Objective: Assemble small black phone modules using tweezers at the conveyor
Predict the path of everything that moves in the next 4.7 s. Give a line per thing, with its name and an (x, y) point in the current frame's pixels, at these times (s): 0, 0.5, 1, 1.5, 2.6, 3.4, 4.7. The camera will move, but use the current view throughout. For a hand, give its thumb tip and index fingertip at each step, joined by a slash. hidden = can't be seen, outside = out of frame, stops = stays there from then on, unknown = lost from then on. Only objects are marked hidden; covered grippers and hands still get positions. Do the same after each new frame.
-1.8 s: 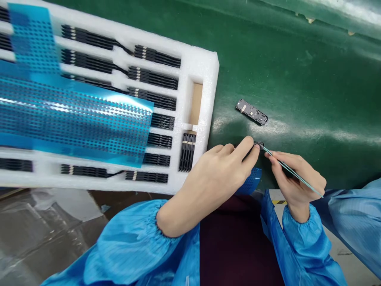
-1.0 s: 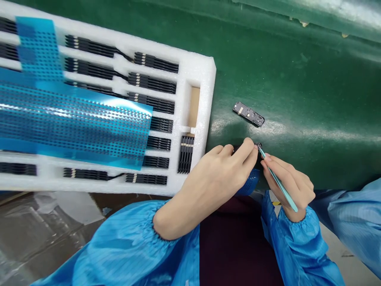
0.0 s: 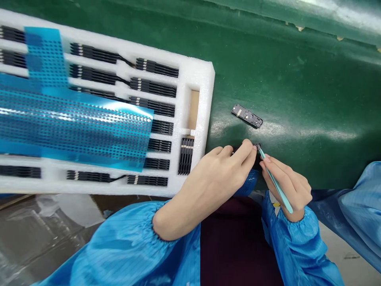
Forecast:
teal tweezers: (276, 181) (275, 181) (275, 180) (275, 180) (269, 184) (267, 181) (268, 181)
right hand: (262, 168)/(263, 159) (260, 169)/(260, 160) (261, 168)/(261, 159) (261, 168)/(261, 159) (267, 177)/(258, 169) (262, 173)/(256, 168) (261, 173)/(255, 168)

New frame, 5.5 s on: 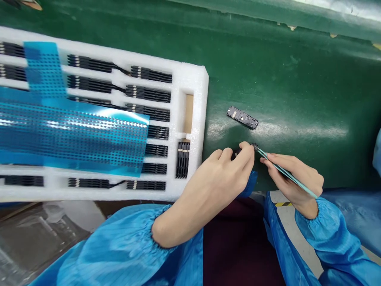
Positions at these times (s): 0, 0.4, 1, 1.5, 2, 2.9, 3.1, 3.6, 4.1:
teal tweezers: (286, 173) (283, 171) (247, 155) (261, 138) (260, 101) (186, 175) (175, 175) (200, 119) (197, 97)
blue sticker film sheet: (249, 184) (249, 185) (221, 229) (176, 234) (176, 233) (156, 261) (142, 261) (157, 227) (164, 230)
small black phone module: (246, 151) (247, 151) (239, 156) (241, 141) (245, 116) (166, 180) (150, 185) (180, 127) (193, 102)
left hand: (235, 160)/(248, 147) (238, 163)/(248, 149) (225, 178)/(236, 179) (172, 192)/(192, 190) (172, 185)/(192, 183) (150, 202)/(166, 165) (137, 201)/(150, 176) (144, 170)/(159, 135) (147, 166)/(161, 144)
right hand: (267, 165)/(265, 158) (265, 162)/(263, 159) (253, 154)/(244, 139) (247, 142)/(252, 145) (239, 107)/(248, 114) (159, 196)/(176, 182) (144, 198)/(162, 179) (172, 137)/(198, 139) (195, 107)/(201, 110)

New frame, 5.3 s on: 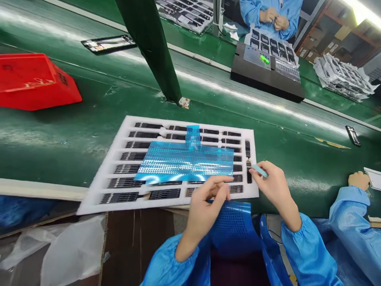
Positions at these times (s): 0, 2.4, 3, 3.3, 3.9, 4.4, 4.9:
teal tweezers: (260, 170) (268, 164) (274, 177) (269, 182) (294, 207) (301, 211) (302, 218)
blue sticker film sheet: (234, 226) (218, 225) (214, 213) (207, 213) (269, 207) (270, 201) (268, 210)
small black phone module: (252, 169) (264, 163) (263, 169) (260, 173) (265, 173) stops
left hand: (229, 185)/(233, 182) (222, 185)/(222, 188) (211, 183)/(210, 185) (203, 182)/(203, 187) (261, 179)/(266, 179) (272, 197)/(275, 197) (279, 208)/(282, 205)
right hand: (253, 168)/(252, 170) (258, 166)/(263, 160) (267, 177)/(272, 168) (269, 180)/(265, 172) (277, 204)/(273, 200) (282, 202)/(280, 196) (277, 209)/(278, 212)

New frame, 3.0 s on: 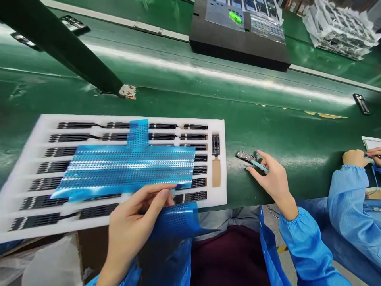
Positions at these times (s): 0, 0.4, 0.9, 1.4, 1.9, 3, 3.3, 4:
teal tweezers: (258, 165) (254, 171) (275, 201) (283, 204) (283, 214) (288, 204) (289, 210) (300, 230)
blue sticker film sheet: (177, 222) (167, 225) (244, 206) (246, 198) (241, 211) (256, 243) (254, 239) (231, 229)
left hand: (169, 188)/(174, 188) (157, 189)/(163, 193) (234, 173)/(241, 172) (248, 193)/(250, 193) (254, 207)/(256, 204) (266, 228)/(270, 230) (263, 227)/(268, 227) (246, 217)/(253, 220)
right hand: (250, 166)/(256, 154) (253, 169)/(248, 160) (254, 200)/(251, 196) (263, 196)/(259, 189) (254, 206)/(255, 211) (287, 201)/(262, 196) (274, 211)/(262, 203) (277, 237)/(282, 220)

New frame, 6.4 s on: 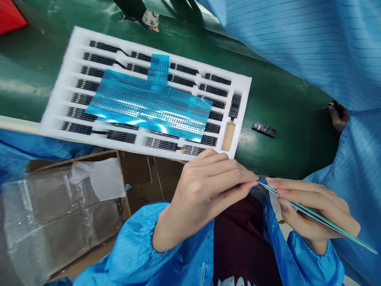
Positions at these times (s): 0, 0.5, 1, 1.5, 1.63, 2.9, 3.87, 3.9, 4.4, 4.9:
teal tweezers: (316, 215) (306, 181) (304, 152) (295, 151) (295, 151) (291, 153) (308, 150) (309, 152) (304, 161) (313, 156)
blue sticker film sheet: (250, 186) (239, 181) (246, 191) (248, 164) (249, 163) (250, 167) (263, 159) (264, 159) (266, 164) (275, 174)
left hand: (253, 177)/(257, 184) (250, 172)/(253, 173) (258, 149)/(258, 155) (258, 128)/(262, 129) (260, 128)/(259, 134) (262, 133)/(266, 134) (261, 135)/(267, 135) (262, 136)/(266, 138) (272, 166)/(275, 160) (259, 136)/(264, 133)
right hand: (271, 201)/(276, 194) (279, 178)/(282, 177) (288, 144)/(288, 142) (279, 144)/(280, 137) (278, 145)/(280, 136) (275, 145)/(277, 135) (287, 145)/(293, 138) (288, 146)/(293, 139) (288, 151)/(295, 144) (300, 143)/(303, 138)

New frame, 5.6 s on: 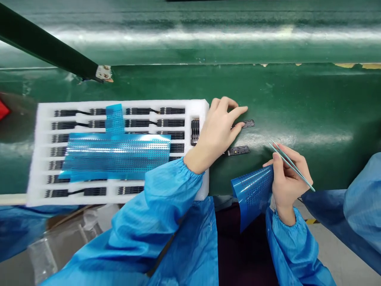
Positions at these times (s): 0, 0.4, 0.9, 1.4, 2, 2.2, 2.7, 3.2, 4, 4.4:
teal tweezers: (293, 166) (283, 187) (269, 189) (272, 196) (278, 216) stops
blue sticker film sheet: (252, 193) (244, 184) (229, 188) (228, 191) (224, 198) (223, 198) (219, 195) stops
left hand: (240, 121)/(247, 113) (256, 183)/(256, 177) (243, 187)/(241, 179) (233, 187)/(238, 185) (231, 190)/(234, 191) stops
right hand: (275, 155)/(278, 148) (266, 170)/(274, 163) (254, 177)/(256, 170) (259, 182)/(261, 177) (252, 202)/(245, 197) (251, 203)/(243, 199) stops

